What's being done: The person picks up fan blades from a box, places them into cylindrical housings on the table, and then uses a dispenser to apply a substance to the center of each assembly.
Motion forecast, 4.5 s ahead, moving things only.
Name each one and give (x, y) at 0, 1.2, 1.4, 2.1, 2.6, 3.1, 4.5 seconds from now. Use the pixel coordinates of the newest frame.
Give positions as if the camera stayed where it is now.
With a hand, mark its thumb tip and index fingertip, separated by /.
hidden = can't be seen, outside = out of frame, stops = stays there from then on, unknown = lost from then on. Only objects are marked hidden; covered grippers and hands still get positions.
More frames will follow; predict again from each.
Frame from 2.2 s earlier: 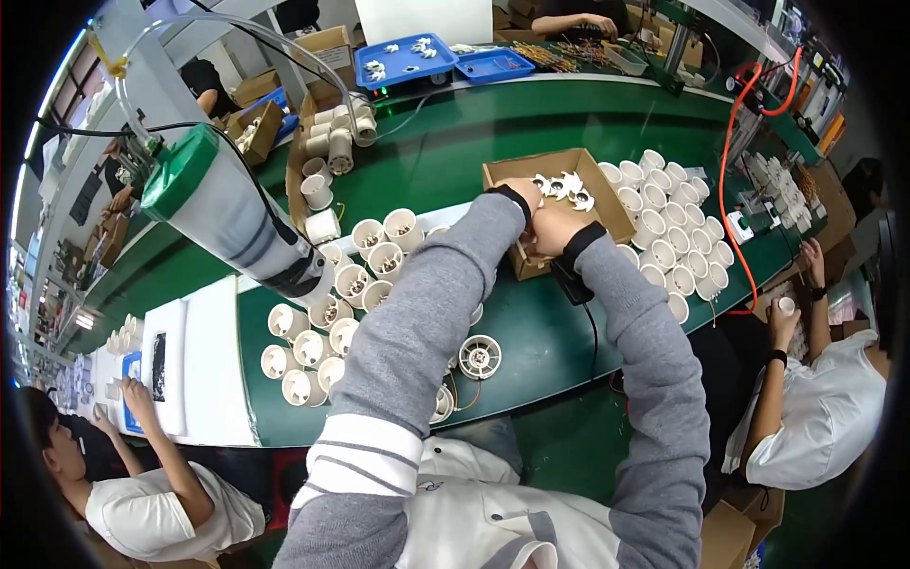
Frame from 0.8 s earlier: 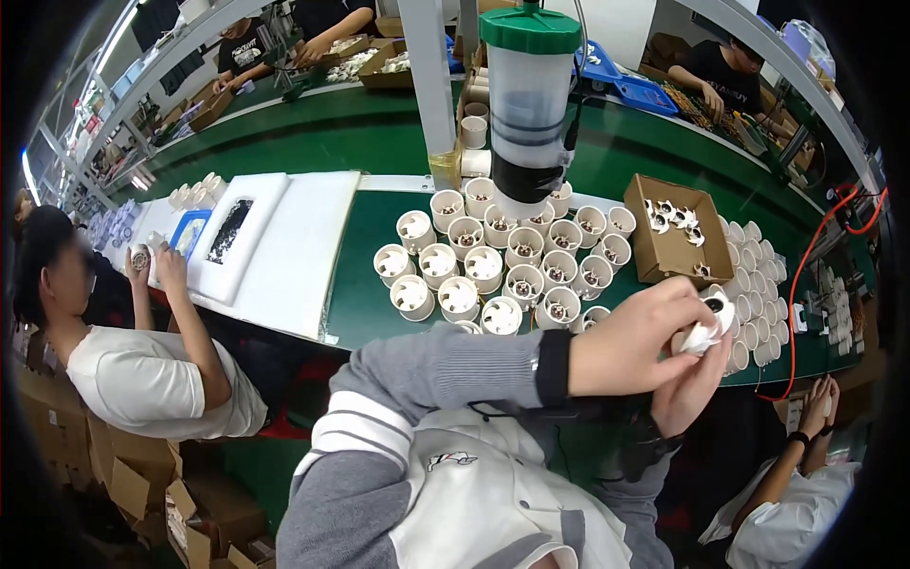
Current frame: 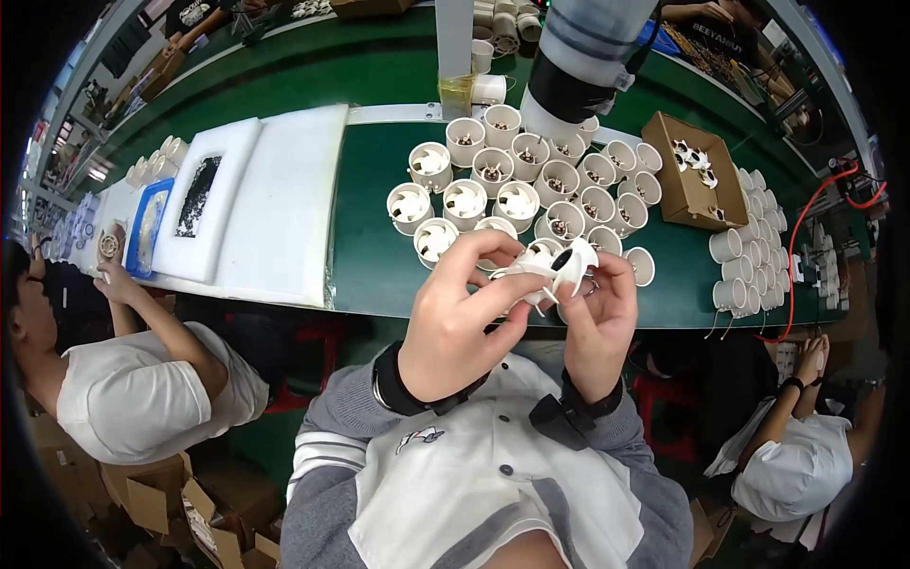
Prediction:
white fan blade: (526, 277) (437, 265) (400, 162) (480, 144) hidden hidden (467, 137)
white fan blade: (572, 266) (539, 288) (512, 275) (482, 185) hidden hidden (493, 166)
left hand: (521, 304)/(536, 277) (424, 289)/(426, 225) (390, 178)/(392, 146) (469, 139)/(482, 131) (460, 141)/(470, 139) (465, 151)/(469, 145) (654, 275)/(658, 261)
right hand: (569, 288)/(588, 249) (556, 300)/(543, 258) (531, 301)/(529, 262) (498, 209)/(500, 189) (505, 177)/(505, 176) (495, 177)/(496, 180) (719, 242)/(717, 225)

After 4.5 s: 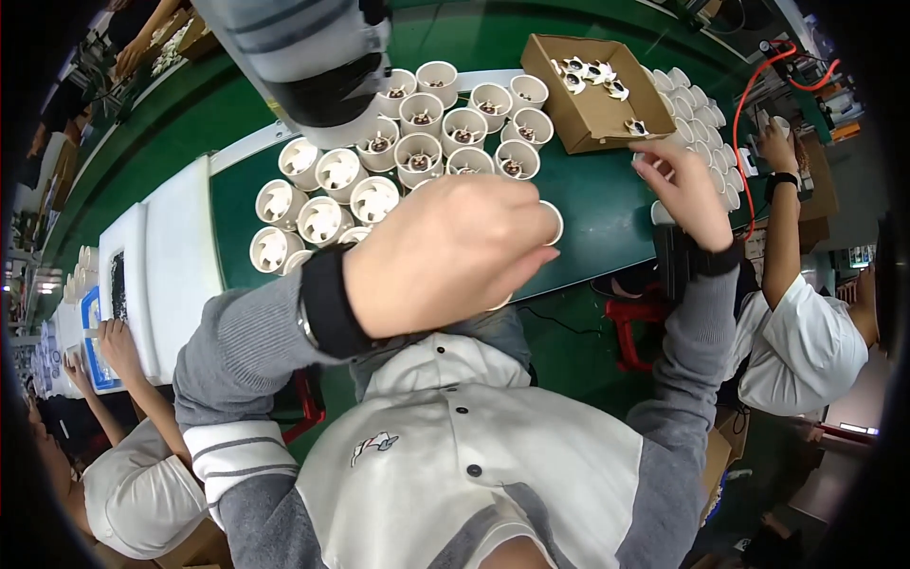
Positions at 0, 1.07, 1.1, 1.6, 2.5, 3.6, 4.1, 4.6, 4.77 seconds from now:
translucent dispenser with green cap: (299, 43) (275, 17) (265, 19) (151, 83) (178, 106) (159, 115) stops
white fan blade: hidden (607, 185) (603, 192) (607, 214) (553, 224) (436, 203) stops
left hand: (536, 253)/(538, 234) (332, 74)/(278, 22) (325, 75)/(275, 26) (168, 98)/(149, 84) (181, 99)/(140, 63) (169, 144)/(176, 99) (156, 147)/(147, 149) (166, 127)/(156, 119) (151, 155)/(141, 142)
right hand: (642, 167)/(636, 147) (610, 189)/(610, 167) (601, 210)/(603, 189) (616, 222)/(619, 208) (575, 239)/(544, 207) (497, 174)/(491, 163) (643, 143)/(641, 132) (636, 143)/(631, 123) (638, 127)/(634, 104)

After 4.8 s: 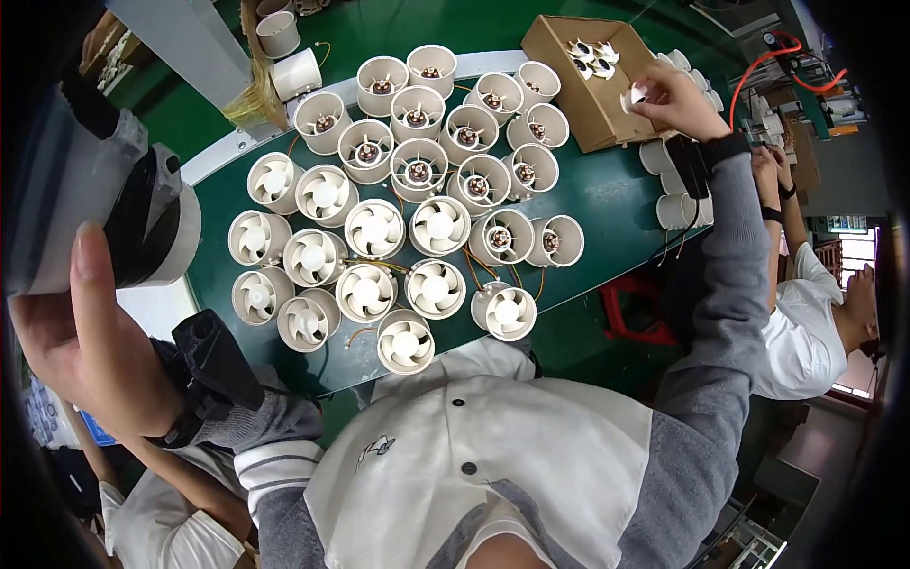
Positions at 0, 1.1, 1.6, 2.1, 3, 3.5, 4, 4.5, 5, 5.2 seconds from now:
translucent dispenser with green cap: (78, 192) hidden hidden (117, 208) (77, 187) (56, 199) (57, 195) (76, 210) (86, 212) (84, 222)
white fan blade: (633, 98) (616, 195) (554, 254) (498, 234) (501, 225) stops
white fan blade: hidden hidden hidden hidden (609, 64) (587, 69) (587, 78) (666, 150) (569, 234) (563, 236)
right hand: (641, 114)/(637, 89) (609, 219)/(608, 188) (577, 277)/(571, 238) (514, 243)/(506, 229) (609, 67)/(598, 53) (588, 86)/(592, 79) (589, 90)/(584, 70) (679, 164)/(638, 123) (576, 243)/(571, 220) (567, 244)/(557, 222)

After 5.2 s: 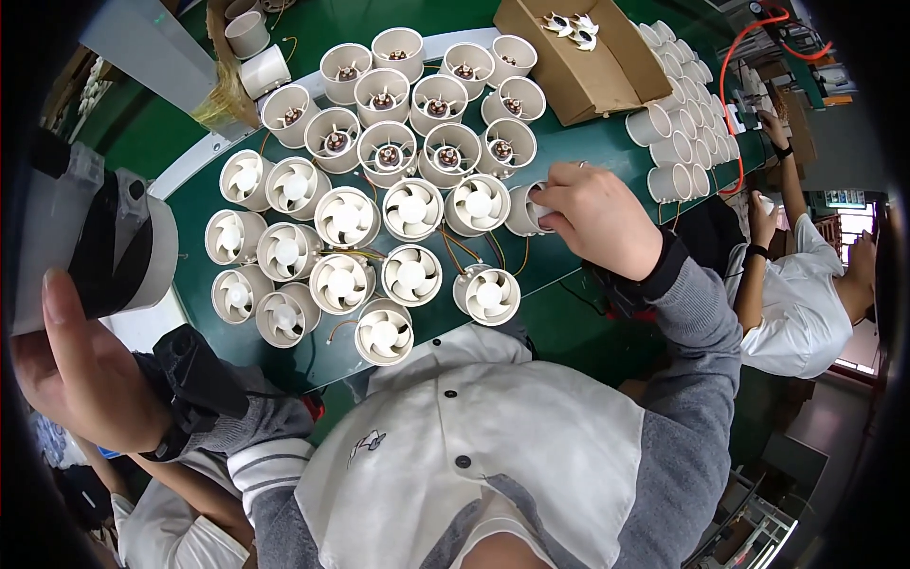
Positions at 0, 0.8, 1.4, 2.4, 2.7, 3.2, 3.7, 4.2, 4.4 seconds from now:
translucent dispenser with green cap: (68, 235) (48, 216) (103, 55) (70, 102) (59, 125) (30, 219) (33, 234) (56, 224) (48, 228)
white fan blade: hidden hidden (579, 48) hidden hidden (585, 32) (562, 119) (509, 147) hidden
left hand: (54, 295)/(57, 282) (65, 258)/(32, 221) (163, 204)/(66, 137) (130, 213)/(44, 159) (120, 225)/(39, 170) unknown
right hand: (554, 221)/(542, 199) (548, 205)/(539, 193) (589, 65)/(589, 44) (588, 62)/(587, 46) (588, 75)/(590, 61) (604, 45)/(582, 27) (583, 126)/(546, 96) (522, 149)/(513, 132) (517, 147)/(514, 134)

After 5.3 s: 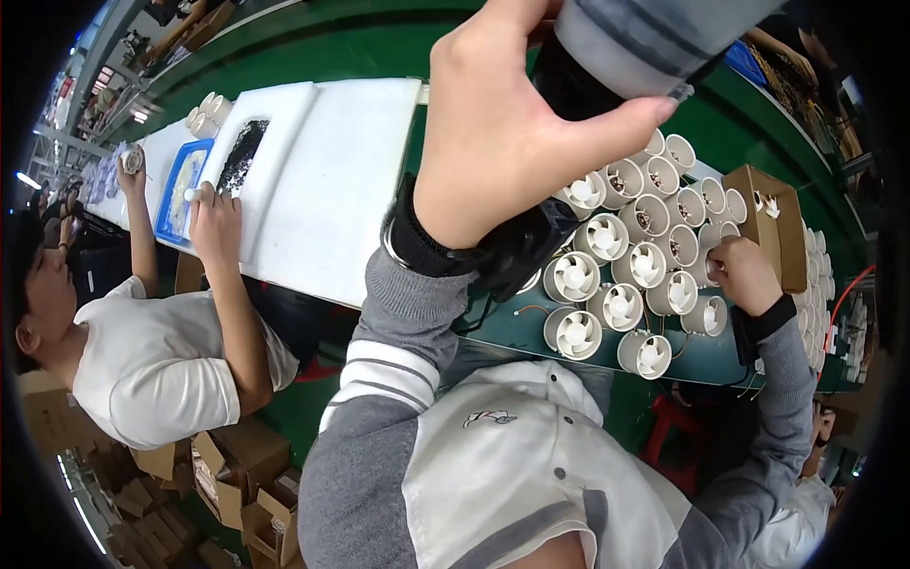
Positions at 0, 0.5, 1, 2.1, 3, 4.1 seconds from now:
translucent dispenser with green cap: (640, 36) (647, 34) (592, 25) outside (514, 5) outside
white fan blade: (758, 201) (758, 201) (758, 201) (756, 203) (801, 237) (641, 218)
left hand: (683, 88)/outside (651, 96)/(604, 4) (613, 78)/(571, 1) (551, 55)/outside (538, 60)/(505, 8) (488, 53)/(452, 3)
right hand: (719, 275)/(721, 269) (717, 285)/(720, 278) (717, 277)/(719, 266) (755, 218)/(754, 205) (812, 254)/(797, 213) (652, 225)/(650, 213)

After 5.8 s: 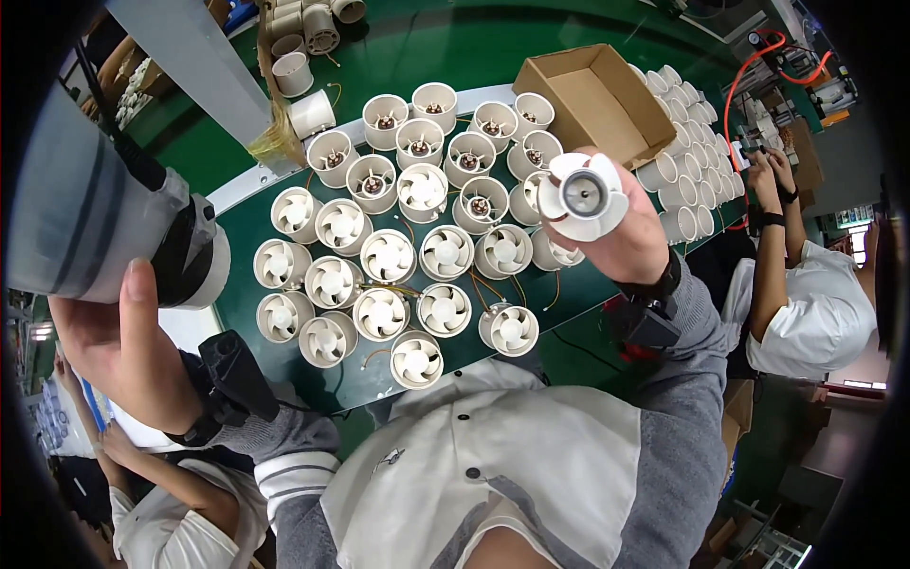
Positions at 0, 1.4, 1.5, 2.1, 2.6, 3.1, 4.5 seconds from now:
translucent dispenser with green cap: (92, 206) (76, 208) (80, 200) (81, 187) (74, 186) (70, 209) (68, 207)
white fan blade: (583, 195) (483, 204) stops
white fan blade: hidden hidden hidden hidden (566, 92) (614, 92) (599, 122)
left hand: (120, 258)/(89, 224) (144, 274)/(83, 234) (146, 272)/(87, 232) (155, 263)/(94, 225) (148, 272)/(85, 225) (135, 267)/(81, 224) (133, 280)/(79, 228)
right hand: (563, 218)/(546, 173) (582, 81)/(577, 65) (583, 89)/(579, 73) (554, 103)/(544, 85) (570, 106)/(558, 84) (647, 114)/(598, 57) (606, 128)/(603, 116)

